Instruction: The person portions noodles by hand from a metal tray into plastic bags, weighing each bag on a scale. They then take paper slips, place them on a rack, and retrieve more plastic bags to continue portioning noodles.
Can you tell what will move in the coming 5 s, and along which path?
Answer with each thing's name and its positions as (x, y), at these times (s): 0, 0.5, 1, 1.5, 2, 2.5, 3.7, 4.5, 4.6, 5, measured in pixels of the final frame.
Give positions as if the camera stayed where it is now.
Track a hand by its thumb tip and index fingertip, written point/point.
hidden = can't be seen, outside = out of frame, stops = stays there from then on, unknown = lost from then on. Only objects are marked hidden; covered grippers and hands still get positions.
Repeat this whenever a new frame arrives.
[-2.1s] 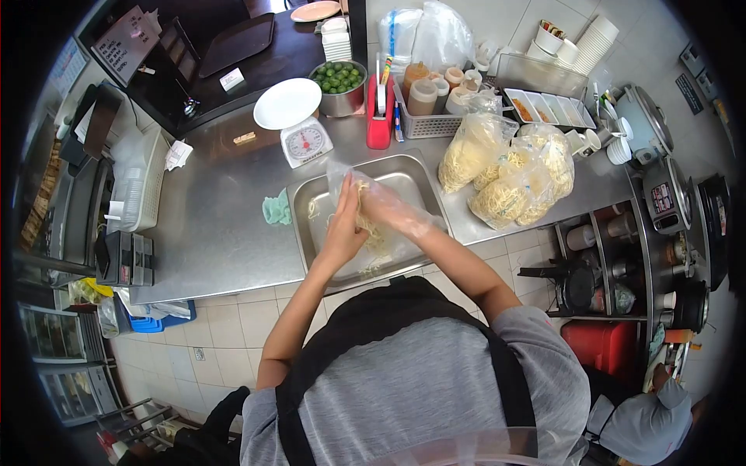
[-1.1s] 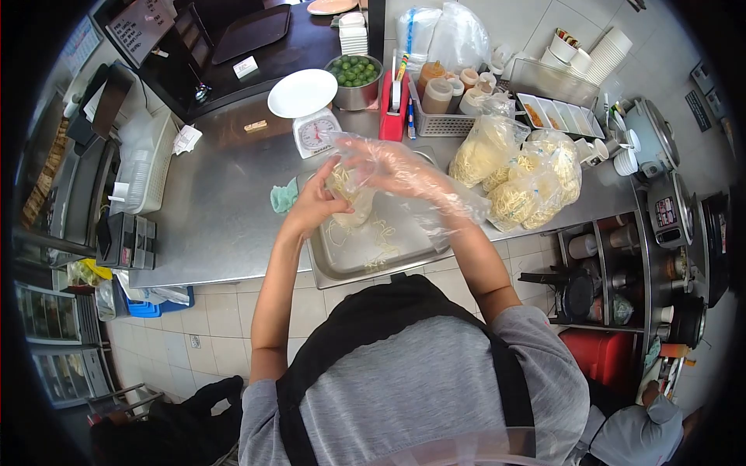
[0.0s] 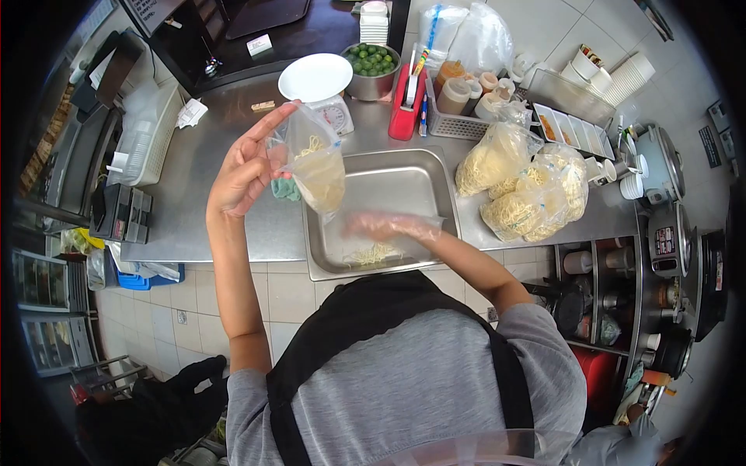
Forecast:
small clear bag of noodles: (316, 167) (338, 181) (341, 183) (343, 183) (347, 180) (347, 175) (325, 70) (335, 73) stops
handful of loose noodles: (371, 252) (371, 252) (359, 252) (436, 246) (411, 201) hidden hidden hidden hidden hidden
clear plastic glove: (390, 227) (432, 217) (398, 248) (459, 251) (422, 197) (432, 144) (460, 202) (554, 167) (527, 157) (522, 148)
left hand: (272, 168)/(293, 106) (320, 178)/(315, 143) (321, 191)/(321, 157) (324, 184)/(323, 155) (338, 192)/(336, 142) (323, 159)/(334, 117) (389, 98)/(396, 76) (503, 157)/(506, 138) (502, 162)/(507, 139) (506, 154)/(512, 126)
right hand: (354, 225)/(339, 220) (401, 220)/(387, 216) (373, 268)/(359, 263) (432, 274)/(434, 252) (394, 170)/(400, 193) (385, 109)/(362, 112) (456, 174)/(435, 161) (533, 149)/(533, 139) (505, 155)/(504, 147) (497, 152)/(497, 145)

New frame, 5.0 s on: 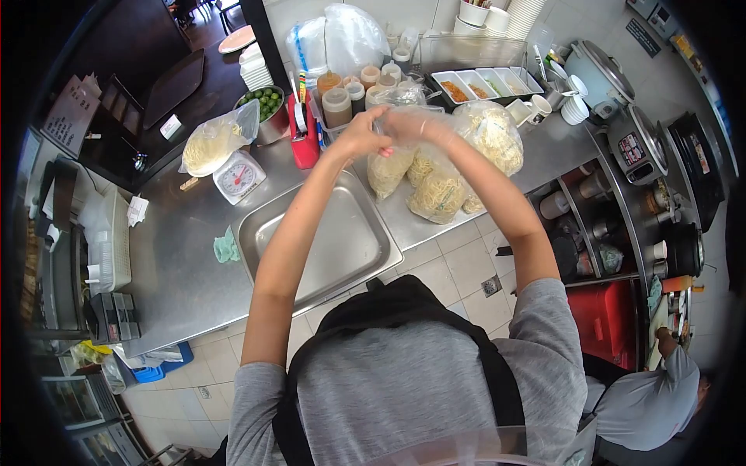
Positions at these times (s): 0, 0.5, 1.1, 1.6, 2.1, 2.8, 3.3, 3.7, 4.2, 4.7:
small clear bag of noodles: (218, 140) (218, 140) (206, 123) (275, 157) (214, 146) (207, 144) (215, 143) stops
pinch of noodle strands: hidden (399, 118) (396, 34) (242, 66) hidden hidden hidden hidden hidden hidden
clear plastic glove: (417, 126) (445, 92) (473, 9) (329, 7) (309, 31) (370, 194) (322, 242) (323, 251) (293, 237) (293, 237)
left hand: (390, 143)/(391, 111) (363, 138)/(361, 116) (190, 111)/(193, 96) (245, 134)/(259, 101) (169, 127)/(183, 96) (246, 118)/(249, 97) (313, 207)/(318, 188) (297, 236)/(294, 230) (253, 302)/(241, 280) (187, 332)/(181, 316)
right hand: (392, 142)/(391, 135) (406, 95)/(405, 92) outside (243, 42)/(240, 37) (217, 58)/(211, 44) (320, 216)/(301, 197) (296, 260)/(280, 231) (316, 270)/(297, 254) (194, 286)/(181, 270) (35, 251)/(30, 244)

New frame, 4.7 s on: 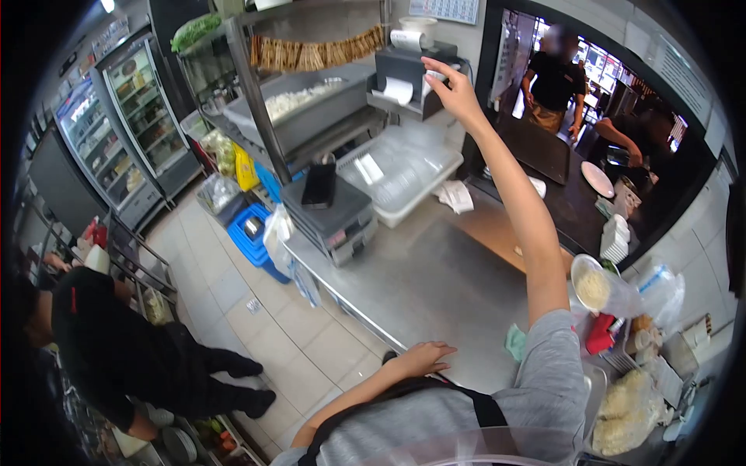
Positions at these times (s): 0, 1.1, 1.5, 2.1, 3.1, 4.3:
small white paper slip: (406, 40) (542, 189) (540, 175) (540, 175) hidden hidden
printed order slip: (368, 169) (368, 169) (368, 169) (368, 200) (464, 247) (444, 331)
printed order slip: (397, 90) (397, 90) (397, 90) (397, 90) (461, 255) (724, 257)
left hand: (448, 367)/(456, 351) (425, 281)/(423, 263) (423, 284)/(422, 268) (350, 186)/(350, 174) (448, 235)/(456, 229) (472, 358)/(479, 336)
right hand: (425, 79)/(423, 63) (535, 198)/(544, 195) (419, 171)/(420, 160) (364, 146)/(358, 137) (469, 245)/(462, 200) (720, 288)/(724, 270)

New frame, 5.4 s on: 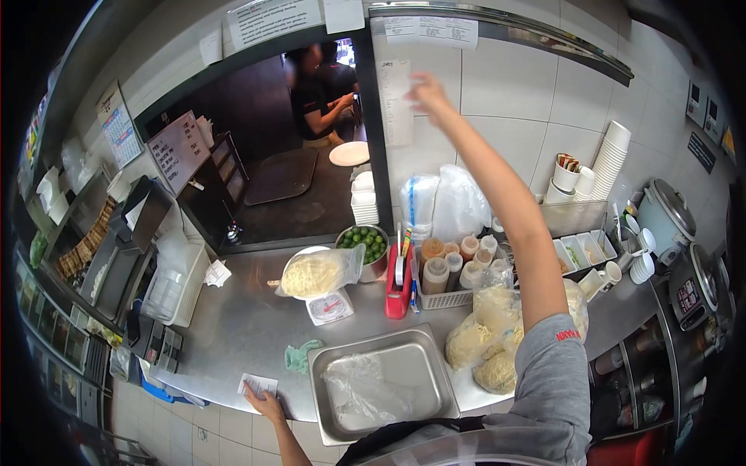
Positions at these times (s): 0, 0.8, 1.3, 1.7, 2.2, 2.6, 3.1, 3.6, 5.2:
printed order slip: (258, 387) (200, 447) (136, 411) (97, 424) hidden hidden hidden hidden hidden
left hand: (264, 394)/(244, 382) outside/(163, 455) (116, 429)/(114, 413) (88, 419)/(81, 420) unknown
right hand: (411, 93)/(409, 79) outside/(141, 449) (117, 431)/(110, 403) (100, 416)/(96, 402) (91, 386)/(87, 374) (67, 384)/(67, 385) unknown

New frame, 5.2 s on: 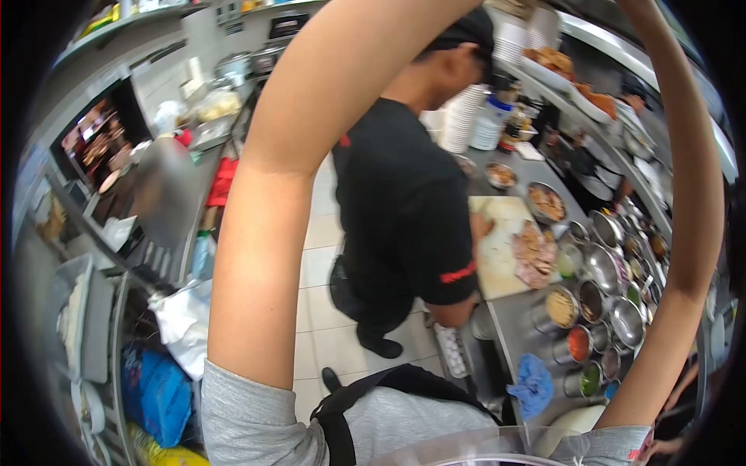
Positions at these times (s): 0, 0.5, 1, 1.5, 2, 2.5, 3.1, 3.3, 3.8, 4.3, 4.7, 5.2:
clear plastic glove: hidden (211, 133) (211, 133) (211, 133) (211, 133) (208, 134) (210, 129) (208, 126) (207, 123) (210, 115) stops

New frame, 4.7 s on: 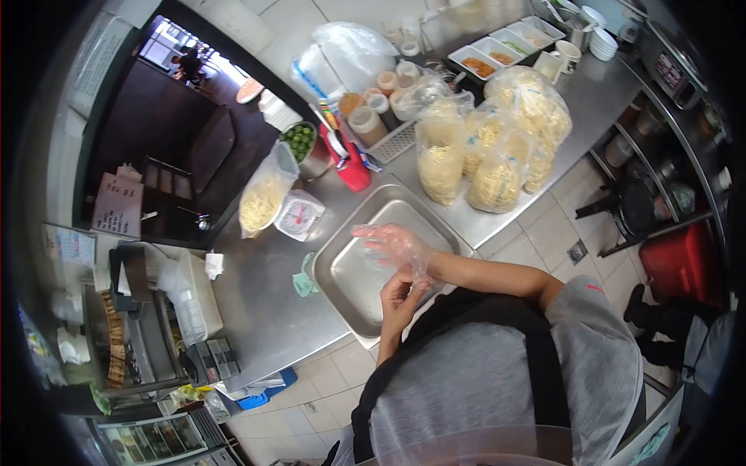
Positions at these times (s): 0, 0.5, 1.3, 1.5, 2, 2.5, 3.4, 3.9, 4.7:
small clear bag of noodles: (265, 196) (265, 196) (265, 196) (261, 200) (274, 178) (396, 220) (410, 215) stops
open clear bag of noodles: (441, 155) (441, 155) (441, 155) (441, 155) (441, 155) (441, 155) (287, 139) (245, 192) (269, 187)
clear plastic glove: (394, 250) (404, 234) (444, 203) (486, 203) (527, 201) (529, 206) (539, 201) (540, 206) (548, 218)
left hand: (423, 283)/(420, 283) (431, 275)/(429, 274) (323, 188)/(268, 172) (286, 180)/(254, 169) (224, 185)/(235, 162) (436, 201)/(399, 181) (226, 126)/(246, 109) (219, 167)/(234, 161) (283, 154)/(248, 140)
right hand: (378, 226)/(356, 234) (401, 198)/(382, 216) (429, 149)/(390, 150) (481, 151)/(440, 146) (526, 154)/(496, 145) (527, 157)/(497, 149) (542, 150)/(514, 140) (544, 156)/(518, 145) (556, 171)/(530, 158)

